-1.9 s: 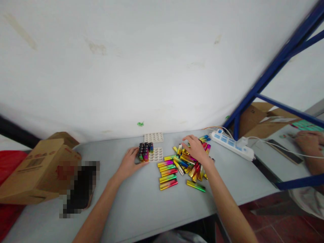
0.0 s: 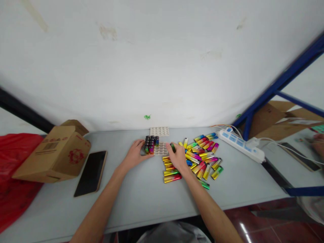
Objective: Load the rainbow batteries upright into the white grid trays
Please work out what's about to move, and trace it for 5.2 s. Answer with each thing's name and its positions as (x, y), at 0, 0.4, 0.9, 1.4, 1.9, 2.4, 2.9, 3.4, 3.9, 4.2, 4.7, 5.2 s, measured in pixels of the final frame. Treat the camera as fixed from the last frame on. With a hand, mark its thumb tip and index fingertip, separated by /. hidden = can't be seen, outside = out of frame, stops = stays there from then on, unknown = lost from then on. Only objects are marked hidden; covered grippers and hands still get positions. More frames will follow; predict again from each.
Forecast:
green and gold lighter-shaped battery: (173, 148) (172, 148) (164, 146) (157, 143) (157, 145) (157, 145) (157, 145) (157, 145) (157, 145) (157, 145) hidden hidden
silver and gold lighter-shaped battery: (185, 143) (185, 143) (185, 143) (185, 143) (184, 141) (183, 138) (174, 144) (173, 149) (171, 146) (166, 149) (158, 149) (156, 148)
right hand: (167, 143)/(172, 153) (167, 144)/(169, 152) (162, 144)/(163, 148) (157, 145)/(159, 143) (178, 136)/(179, 139) (180, 135)/(180, 136) (170, 142)/(177, 152) (167, 146)/(173, 155) (166, 145)/(168, 150) (164, 148)/(165, 153) (156, 151)/(157, 150) (169, 146)/(173, 150)

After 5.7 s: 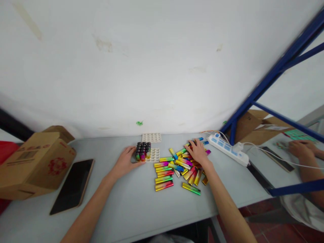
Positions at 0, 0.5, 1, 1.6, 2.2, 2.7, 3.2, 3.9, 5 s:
blue and gold lighter-shaped battery: (188, 144) (188, 148) (188, 148) (177, 143) (156, 157) (158, 157) (151, 158) (148, 157) (147, 157)
blue and gold lighter-shaped battery: hidden hidden (190, 145) (190, 145) (190, 145) (190, 145) (190, 145) (190, 145) (171, 144)
right hand: (187, 146)/(189, 141) (182, 150)/(186, 148) (184, 147)/(186, 150) (175, 137)/(175, 147) (151, 155)/(156, 163) (154, 154)/(155, 162) (150, 157)/(152, 161) (147, 160)/(152, 163) (167, 141)/(170, 151)

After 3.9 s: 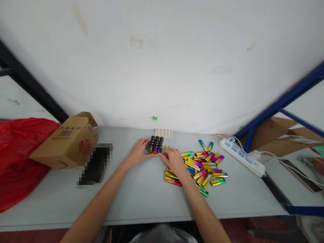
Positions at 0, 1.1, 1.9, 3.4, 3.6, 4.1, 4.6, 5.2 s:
blue and gold lighter-shaped battery: (203, 145) (184, 141) (175, 149) (165, 142) stops
red and gold lighter-shaped battery: hidden (202, 153) (202, 153) (202, 153) (202, 152) (201, 150) (197, 137) (175, 144)
right hand: (159, 152)/(163, 156) (180, 138)/(181, 147) (169, 145)/(171, 153) (167, 145)/(167, 144) (188, 141)/(186, 141) (200, 152)/(198, 150) (198, 137)/(196, 137) (173, 140)/(172, 148)

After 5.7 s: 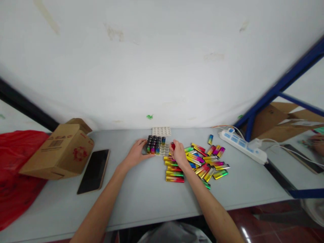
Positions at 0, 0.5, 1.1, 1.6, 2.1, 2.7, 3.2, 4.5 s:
red and gold lighter-shaped battery: (173, 146) (174, 147) (172, 142) (169, 142) (163, 143) stops
right hand: (173, 138)/(172, 150) (173, 139)/(171, 151) (169, 142)/(166, 142) (167, 142)/(165, 142) (164, 146)/(166, 148) (190, 145)/(188, 143) (190, 150)/(189, 148) unknown

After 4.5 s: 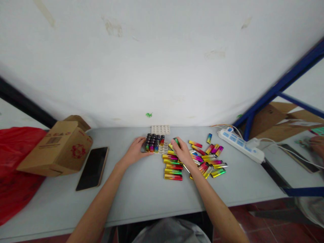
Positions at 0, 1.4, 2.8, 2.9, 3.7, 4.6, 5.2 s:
green and gold lighter-shaped battery: hidden (173, 144) (161, 144) stops
red and gold lighter-shaped battery: (195, 144) (195, 144) (195, 144) (195, 144) (197, 140) (185, 142) (179, 143)

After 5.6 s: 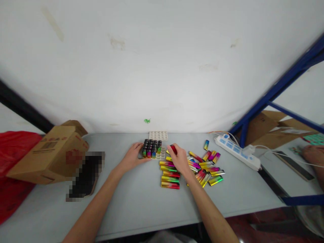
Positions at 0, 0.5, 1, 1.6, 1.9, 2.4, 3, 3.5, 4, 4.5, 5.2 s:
red and gold lighter-shaped battery: (173, 149) (166, 150) (159, 152) (159, 152) (159, 152) (159, 152) (159, 152) (159, 152) (159, 152) hidden hidden
green and gold lighter-shaped battery: hidden hidden hidden (173, 159) (173, 156) (183, 148) (177, 151) (175, 151) (166, 155) (159, 153) (158, 154)
right hand: (169, 147)/(171, 153) (164, 150)/(164, 154) (158, 154)/(161, 155) (176, 157)/(176, 156) (176, 159)/(177, 158) (183, 141)/(181, 143) (173, 147)/(176, 156) (169, 148)/(172, 155) (163, 154)/(167, 159) (156, 158)/(159, 156) (191, 163)/(191, 162)

